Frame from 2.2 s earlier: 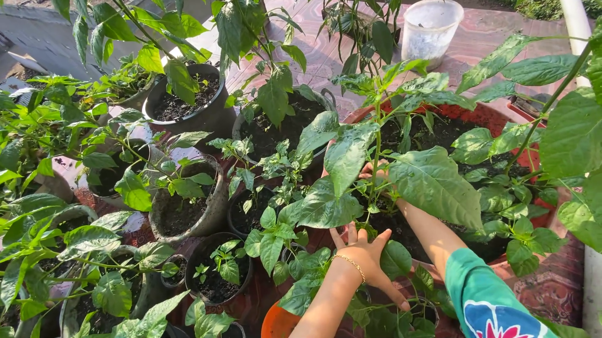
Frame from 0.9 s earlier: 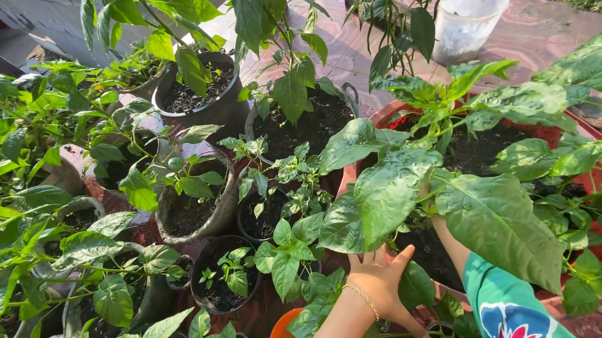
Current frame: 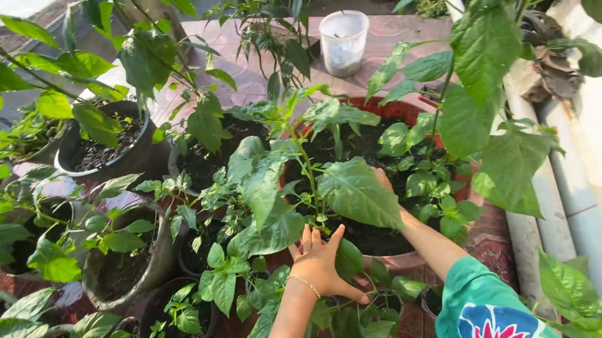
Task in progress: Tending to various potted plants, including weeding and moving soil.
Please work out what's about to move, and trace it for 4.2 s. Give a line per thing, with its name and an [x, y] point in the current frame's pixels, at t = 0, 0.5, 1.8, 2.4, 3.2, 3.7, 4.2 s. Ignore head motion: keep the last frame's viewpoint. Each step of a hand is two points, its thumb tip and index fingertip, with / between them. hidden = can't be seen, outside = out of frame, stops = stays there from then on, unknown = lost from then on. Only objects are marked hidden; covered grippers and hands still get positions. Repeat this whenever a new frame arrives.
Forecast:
left hand: [364, 307]/[339, 223] [362, 302]/[334, 222] [365, 301]/[342, 242] [368, 298]/[345, 234] [370, 293]/[346, 236] [365, 291]/[346, 232] [375, 297]/[351, 222]
right hand: [358, 181]/[356, 174] [409, 183]/[407, 181] [429, 132]/[421, 128] [430, 125]/[423, 127] [448, 113]/[439, 109] [438, 117]/[428, 111] [373, 155]/[373, 151]

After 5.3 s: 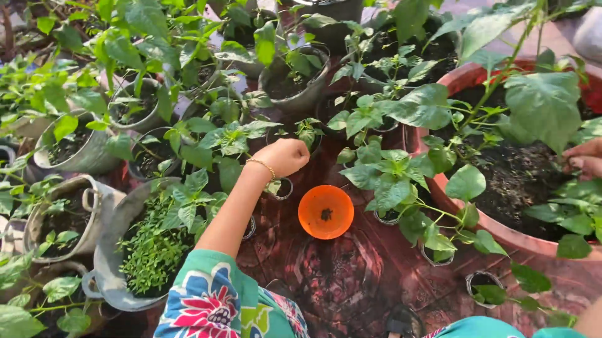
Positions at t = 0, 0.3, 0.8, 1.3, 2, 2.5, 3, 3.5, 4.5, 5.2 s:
left hand: [309, 158]/[308, 154] [293, 190]/[291, 193] [305, 216]/[305, 209] [308, 215]/[311, 206] [302, 210]/[305, 205] [302, 212]/[302, 207] [302, 213]/[304, 204] [302, 204]/[313, 174] [298, 202]/[306, 174] [300, 197]/[301, 190]
right hand: [559, 161]/[549, 159] [343, 213]/[336, 209] [315, 207]/[317, 196] [309, 205]/[309, 192] [320, 196]/[321, 187] [320, 204]/[318, 193] [319, 206]/[318, 195] [319, 184]/[319, 179] [323, 187]/[322, 183] [305, 212]/[307, 194]

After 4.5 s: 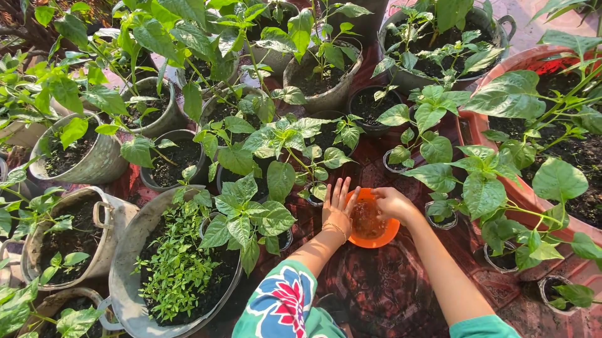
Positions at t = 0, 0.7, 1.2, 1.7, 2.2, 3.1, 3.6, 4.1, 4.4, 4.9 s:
left hand: [351, 217]/[358, 186] [351, 211]/[348, 202] [346, 211]/[345, 208] [353, 204]/[349, 200] [352, 219]/[351, 211] [252, 333]/[247, 334] [245, 312]/[239, 316] [188, 274]/[186, 272] [168, 258]/[163, 259] [157, 272]/[152, 273]
right hand: [375, 198]/[371, 193] [353, 225]/[353, 205] [358, 213]/[364, 206] [360, 207]/[362, 197] [362, 203]/[358, 187] [137, 295]/[125, 301] [189, 299]/[182, 299] [190, 276]/[181, 268] [151, 252]/[145, 245] [167, 239]/[169, 237]

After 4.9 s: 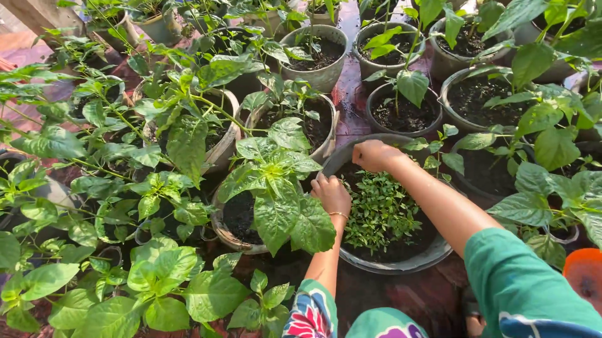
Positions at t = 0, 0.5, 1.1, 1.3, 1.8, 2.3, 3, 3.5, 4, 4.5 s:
left hand: [340, 185]/[335, 183] [311, 219]/[308, 203] [326, 229]/[325, 215] [327, 234]/[327, 214] [328, 234]/[329, 215] [329, 232]/[330, 216] [333, 233]/[330, 215] [340, 237]/[337, 223] stops
right hand: [361, 160]/[359, 160] [303, 165]/[297, 166] [284, 164]/[282, 164] [283, 168]/[283, 168] [279, 155]/[283, 154] [307, 113]/[308, 113] [284, 116]/[287, 102] [287, 114]/[287, 113] [289, 113]/[291, 112] [288, 110]/[291, 108]

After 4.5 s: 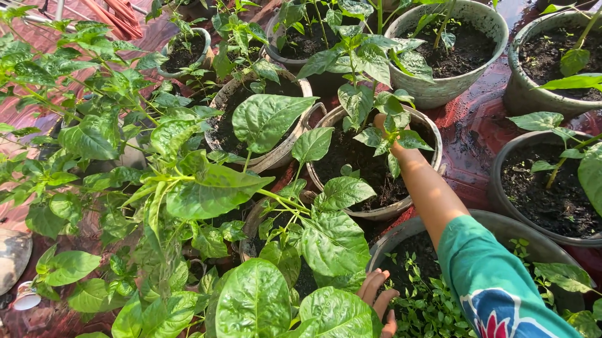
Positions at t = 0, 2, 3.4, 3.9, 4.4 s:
right hand: [384, 120]/[387, 118] [340, 152]/[341, 149] outside outside outside

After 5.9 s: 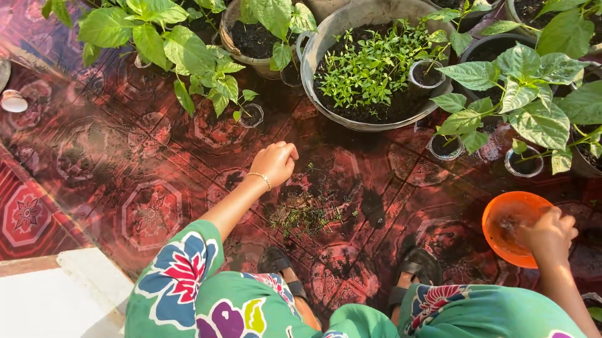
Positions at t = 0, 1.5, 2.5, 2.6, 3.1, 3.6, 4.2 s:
clump of pulled weeds and soil: [303, 216] [313, 218] [332, 226] [329, 226] [316, 223] [327, 227] [336, 215]
left hand: [290, 158]/[292, 158] [252, 190]/[255, 186] [253, 186]/[256, 180] [253, 185]/[256, 180] [252, 184]/[258, 177] [255, 184]/[261, 177] [257, 184]/[263, 178]
right hand: [521, 225]/[553, 213] [285, 236]/[270, 230] [329, 199]/[319, 185] [324, 200]/[328, 181] [300, 227]/[315, 197] [328, 220]/[321, 210] [338, 201]/[321, 192]

